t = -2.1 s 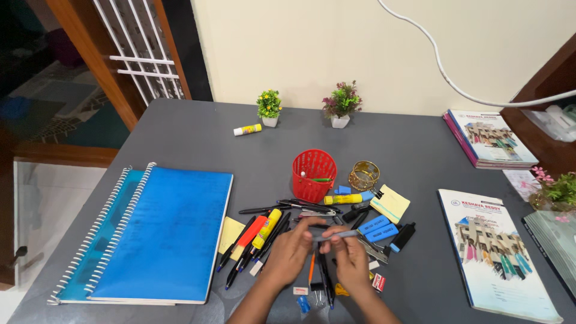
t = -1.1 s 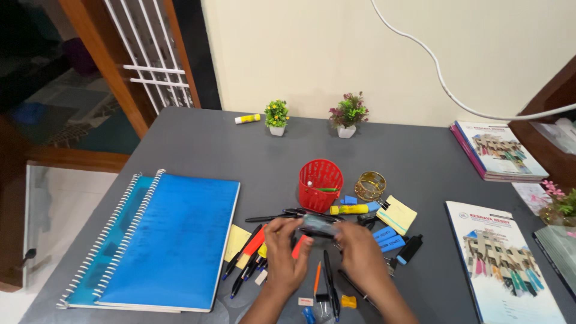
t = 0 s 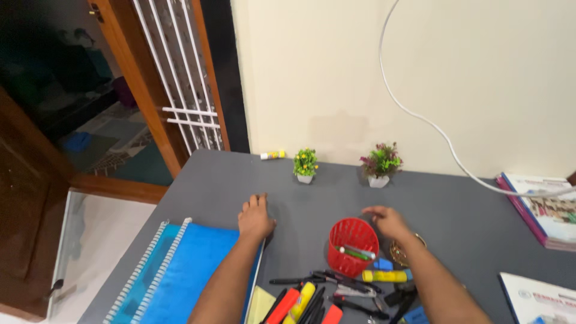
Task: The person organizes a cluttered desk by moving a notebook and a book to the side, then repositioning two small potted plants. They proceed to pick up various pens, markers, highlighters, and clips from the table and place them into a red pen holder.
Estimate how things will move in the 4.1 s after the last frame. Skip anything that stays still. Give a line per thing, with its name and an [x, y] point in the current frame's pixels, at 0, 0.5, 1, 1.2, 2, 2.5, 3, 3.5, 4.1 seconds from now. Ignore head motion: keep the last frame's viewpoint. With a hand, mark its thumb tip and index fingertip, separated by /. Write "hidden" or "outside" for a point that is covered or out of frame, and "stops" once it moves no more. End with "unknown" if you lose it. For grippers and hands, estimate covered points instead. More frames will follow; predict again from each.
white and yellow glue stick: [273, 155] [273, 155] [274, 156] [275, 159] [299, 222] outside outside stops
black pen: hidden hidden hidden hidden hidden hidden [346, 303] [364, 301] [373, 295]
left hand: [275, 220]/[265, 194] [271, 194]/[266, 155] [273, 180]/[270, 153] [274, 172]/[269, 157] [297, 229]/[290, 225] outside/[314, 311] outside/[306, 314] [348, 316]/[347, 298] [344, 309]/[346, 294]
right hand: [372, 217]/[363, 209] [374, 237]/[340, 204] [374, 242]/[339, 204] [373, 242]/[339, 203] [368, 239]/[369, 234] [388, 297]/[377, 282] [359, 298]/[360, 286] [369, 303]/[371, 285] [373, 297]/[370, 283]

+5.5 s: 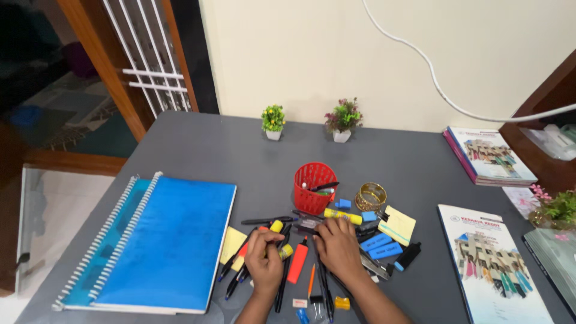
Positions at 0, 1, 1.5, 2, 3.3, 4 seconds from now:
black pen: [324, 186] [324, 186] [324, 186] [324, 186] [319, 190] [303, 176]
black pen with blue tip: hidden [331, 233] [360, 196] [329, 186] hidden hidden
left hand: [270, 241]/[279, 234] [285, 240]/[274, 220] [283, 240]/[272, 219] [284, 240]/[271, 219] [292, 208]/[289, 194] [303, 175]/[307, 170]
right hand: [316, 238]/[318, 228] [359, 206]/[349, 215] [385, 185]/[375, 182] [344, 170]/[340, 167] [327, 186]/[324, 180] [327, 181]/[322, 173]

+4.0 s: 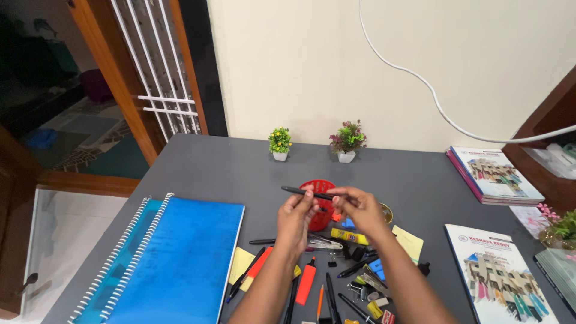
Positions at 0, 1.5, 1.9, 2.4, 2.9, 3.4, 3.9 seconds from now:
black pen with blue tip: [265, 241] [298, 235] [342, 243] [357, 204] [337, 197] [331, 202] hidden
left hand: [310, 192]/[314, 187] [238, 237]/[235, 234] [248, 242]/[245, 236] [252, 243]/[248, 238] [250, 244]/[247, 239] [251, 245]/[249, 240] [286, 246]/[291, 243]
right hand: [334, 198]/[329, 191] [300, 227]/[302, 222] [366, 212]/[360, 234] [393, 190]/[375, 199] [366, 184]/[361, 177] [339, 178]/[336, 172] [330, 236]/[330, 231]

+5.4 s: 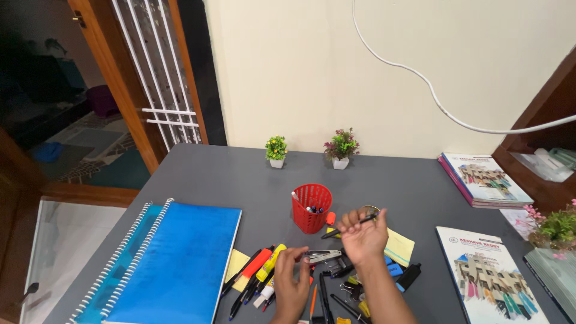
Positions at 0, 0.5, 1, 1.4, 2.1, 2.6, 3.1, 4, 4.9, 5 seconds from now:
white and yellow glue stick: [265, 294] [265, 294] [265, 294] [265, 294] [286, 278] [303, 266] [318, 250] stops
yellow glue stick: [271, 262] [271, 262] [271, 262] [271, 262] [281, 252] [290, 250] [297, 251] stops
orange highlighter: [256, 263] [256, 263] [256, 263] [256, 263] [269, 254] [282, 250] [288, 236] stops
orange highlighter: [301, 283] [301, 283] [301, 283] [301, 283] [301, 283] [306, 288] [314, 271] [313, 285] stops
blue highlighter: [379, 260] [379, 260] [379, 260] [376, 261] [371, 265] [351, 259] [346, 250] stops
blue highlighter: [394, 269] [394, 269] [394, 269] [388, 270] [376, 273] [357, 268] [354, 258] stops
black highlighter with blue end: [408, 277] [408, 277] [408, 277] [408, 277] hidden hidden [367, 261] stops
yellow notepad with binder clip: [400, 247] [400, 247] [400, 247] [400, 247] [400, 240] [371, 233] [362, 224] stops
yellow sticky note pad: [237, 268] [237, 268] [237, 268] [237, 268] [240, 262] [251, 266] [254, 259] stops
small silver stapler: [322, 256] [322, 253] [319, 247] [321, 242] [325, 233] stops
black pen with blue tip: [349, 226] [344, 187] [328, 205] [324, 195] stops
slim black pen: [285, 298] [285, 298] [285, 298] [285, 298] [285, 298] [294, 318] hidden hidden [299, 314] [299, 314]
black marker with silver band: [349, 310] [349, 310] [349, 310] [349, 310] [349, 310] [349, 310] outside stops
left hand: [306, 259]/[305, 250] [305, 262]/[306, 252] [305, 262]/[306, 253] [315, 266]/[313, 253] [287, 276]/[281, 246] [300, 279]/[285, 250] outside/[340, 311] outside/[334, 314] [275, 267]/[276, 264] [273, 269]/[275, 266]
right hand: [384, 207]/[363, 218] [359, 176]/[351, 170] [324, 203]/[334, 197] [343, 205]/[345, 195] [379, 257]/[386, 242] [358, 261]/[368, 244] [357, 263]/[360, 247] [356, 263]/[358, 249] [333, 294]/[327, 278] [331, 297]/[327, 278]

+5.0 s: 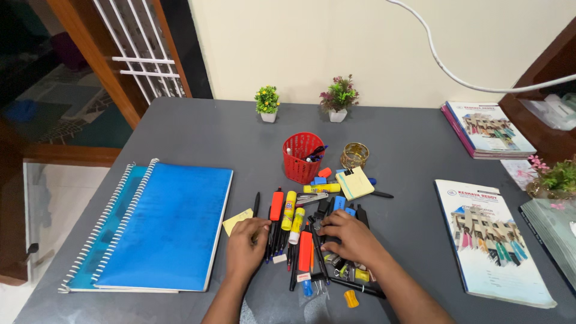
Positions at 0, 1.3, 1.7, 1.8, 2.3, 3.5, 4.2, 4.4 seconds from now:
yellow glue stick: [289, 210] [302, 202] [296, 203] stops
black highlighter with blue end: [362, 217] [362, 217] [362, 217] [362, 217] [362, 217] [362, 217] [375, 222] [372, 223]
black ballpoint pen: [256, 205] [257, 220] [259, 216] [259, 215] [259, 215] [256, 217] [249, 222] [249, 222]
left hand: [265, 227]/[267, 224] [263, 247]/[255, 237] [263, 224]/[264, 228] [263, 225]/[265, 230] [265, 225]/[258, 227] [265, 239]/[261, 226] [275, 242]/[270, 235] [270, 231]/[265, 225]
right hand: [324, 251]/[320, 234] [293, 243]/[288, 228] [292, 242]/[287, 228] [292, 242]/[288, 227] [292, 242]/[287, 227] [300, 259]/[289, 252] [372, 228]/[372, 217] [369, 229]/[369, 218]

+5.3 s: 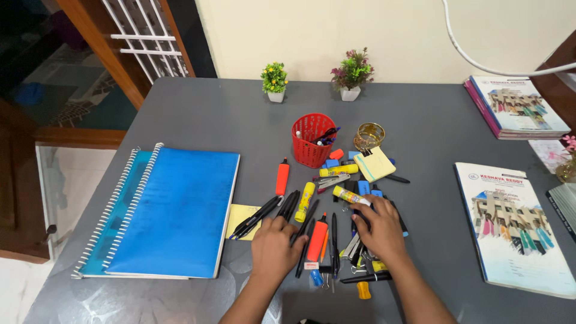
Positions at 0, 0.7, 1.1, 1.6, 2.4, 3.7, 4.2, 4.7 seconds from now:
orange highlighter: [317, 240] [317, 240] [318, 253] [335, 246] [313, 233] [304, 219] [299, 223] [298, 224]
black highlighter with blue end: [400, 221] [400, 221] [400, 221] [400, 221] [383, 200] stops
slim black pen: [304, 249] [304, 249] [304, 249] [308, 242] [308, 228] [317, 220] [312, 236] [312, 236]
black marker with silver band: [365, 278] [365, 278] [365, 278] [365, 278] [337, 267] [353, 248] [347, 250] [346, 249]
white eraser with red print: [311, 265] [311, 265] [311, 265] [311, 265] [304, 266] hidden hidden [280, 253]
left hand: [302, 238]/[294, 234] [279, 215]/[282, 214] [276, 217]/[270, 215] [302, 242]/[295, 229] [309, 228]/[303, 222] [310, 253]/[307, 247] [291, 257]/[296, 245] [250, 222]/[245, 214]
right hand: [354, 217]/[354, 207] [354, 219]/[353, 207] [324, 264]/[315, 246] [352, 256]/[346, 228] [344, 226]/[351, 207] [373, 246]/[372, 239] [363, 267]/[355, 252] [351, 266]/[344, 239]

